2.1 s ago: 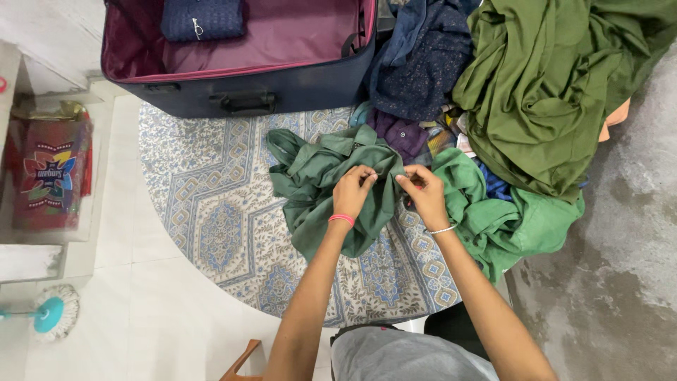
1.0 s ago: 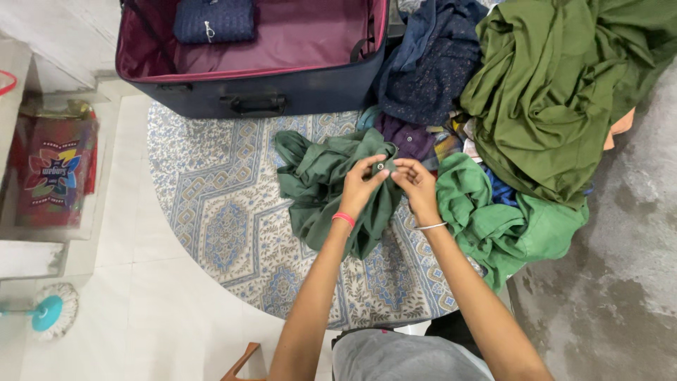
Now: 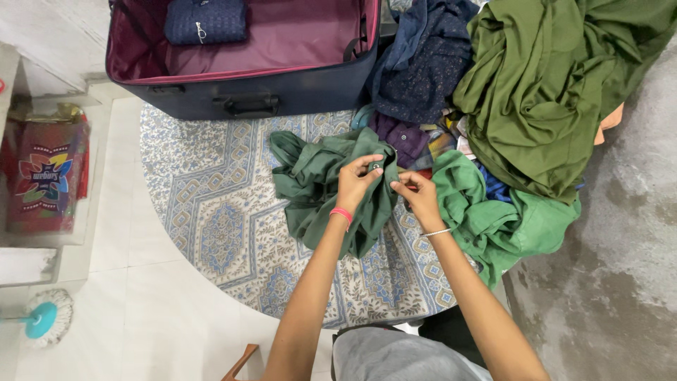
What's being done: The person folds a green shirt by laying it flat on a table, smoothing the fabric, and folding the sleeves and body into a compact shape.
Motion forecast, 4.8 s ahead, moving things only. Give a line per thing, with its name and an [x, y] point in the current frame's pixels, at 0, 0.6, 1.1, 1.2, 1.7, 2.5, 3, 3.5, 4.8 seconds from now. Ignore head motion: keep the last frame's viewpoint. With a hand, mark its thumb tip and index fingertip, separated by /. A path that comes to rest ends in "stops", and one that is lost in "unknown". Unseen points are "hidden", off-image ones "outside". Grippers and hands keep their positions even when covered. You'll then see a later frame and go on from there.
right hand: [393, 184]/[395, 183] [390, 184]/[392, 181] [395, 183]/[397, 182] [395, 184]/[396, 183] [398, 184]/[398, 183] [393, 180]/[395, 178] [393, 180]/[396, 178] [391, 174]/[394, 172] [388, 170]/[391, 168]

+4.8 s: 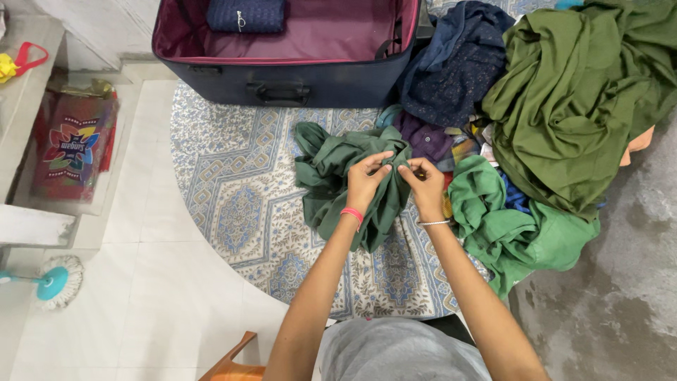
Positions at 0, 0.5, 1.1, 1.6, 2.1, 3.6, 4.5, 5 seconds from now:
left hand: [389, 168]/[389, 153] [393, 170]/[390, 160] [390, 180]/[382, 170] [390, 173]/[382, 165] [387, 166]/[378, 159] [389, 163]/[382, 155] stops
right hand: [401, 168]/[404, 166] [410, 163]/[416, 162] [399, 184]/[404, 175] [397, 178]/[405, 171] [392, 172]/[399, 165] stops

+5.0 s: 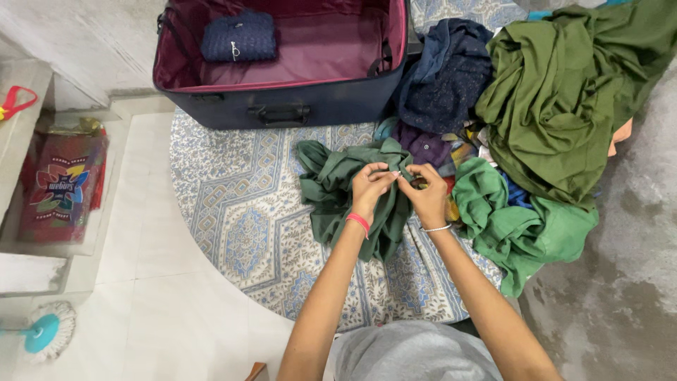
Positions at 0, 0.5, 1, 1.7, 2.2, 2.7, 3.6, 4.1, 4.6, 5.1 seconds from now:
dark green button-up shirt: [345, 194] [346, 193] [348, 195] [353, 189] [367, 184] [362, 179] [363, 184] stops
left hand: [395, 173]/[388, 165] [394, 171]/[386, 164] [405, 176]/[411, 166] [410, 158]/[414, 153] [382, 153]/[375, 134] [381, 183]/[372, 169] [397, 198]/[386, 182] [383, 184]/[379, 183] [389, 189]/[386, 188] [390, 187]/[387, 186]
right hand: [401, 176]/[407, 168] [400, 174]/[407, 167] [412, 179]/[417, 170] [415, 170]/[421, 164] [427, 186]/[423, 184] [449, 206]/[445, 205] [433, 202]/[428, 200] [431, 202]/[428, 203] [426, 201]/[421, 202] [427, 199]/[422, 199]

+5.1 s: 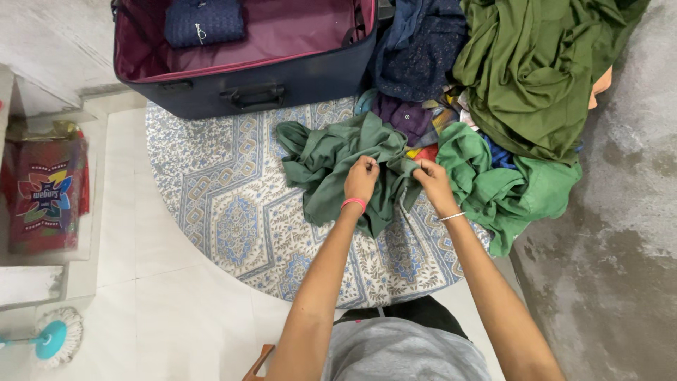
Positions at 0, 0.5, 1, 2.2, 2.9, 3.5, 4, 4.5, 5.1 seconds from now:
left hand: [376, 164]/[373, 164] [378, 162]/[377, 162] [374, 131]/[381, 131] [383, 157]/[372, 150] [386, 156]/[375, 152] stops
right hand: [414, 172]/[409, 172] [400, 169]/[409, 173] [399, 156]/[398, 147] [416, 164]/[414, 164] [399, 164]/[400, 160] [395, 161]/[397, 158] [394, 158]/[397, 155] [394, 158]/[397, 155] [397, 155]/[402, 151]

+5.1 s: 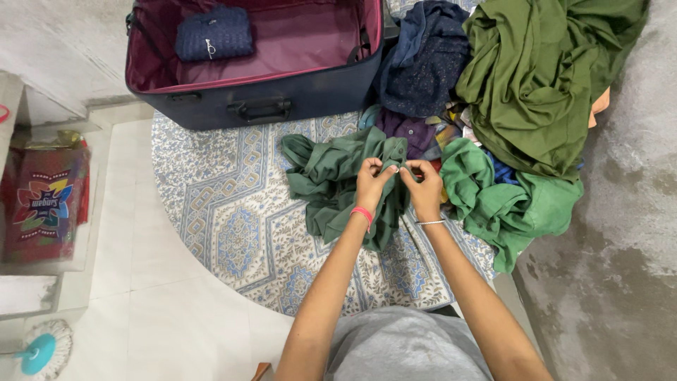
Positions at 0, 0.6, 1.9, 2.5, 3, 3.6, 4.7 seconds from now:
left hand: [394, 167]/[382, 163] [389, 164]/[376, 162] [388, 166]/[391, 158] [386, 166]/[390, 158] [392, 167]/[395, 159] [396, 161]/[402, 150] [370, 169]/[362, 171]

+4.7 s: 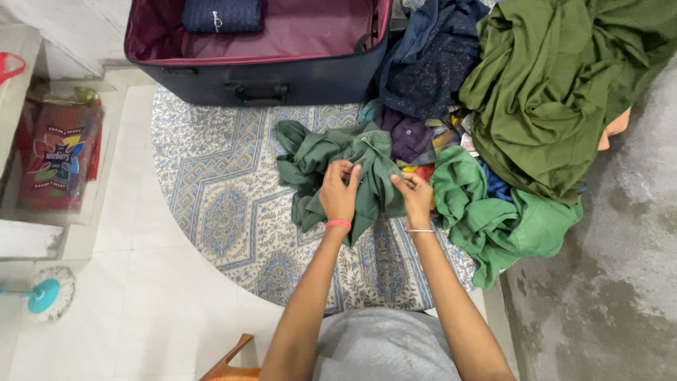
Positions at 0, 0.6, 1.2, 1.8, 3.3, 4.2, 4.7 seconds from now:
dark green button-up shirt: [341, 171] [335, 172] [337, 173] [336, 178] [314, 161] [316, 200] [360, 131]
left hand: [358, 167]/[350, 168] [373, 169]/[364, 163] [386, 180]/[385, 167] [390, 187]/[386, 166] [266, 150]/[277, 147] [289, 197]/[297, 191] [241, 117]/[236, 106]
right hand: [392, 172]/[393, 168] [387, 173]/[393, 172] [394, 185]/[397, 177] [400, 192]/[405, 185] [331, 175]/[324, 152] [331, 214]/[368, 192] [459, 176]/[491, 156]

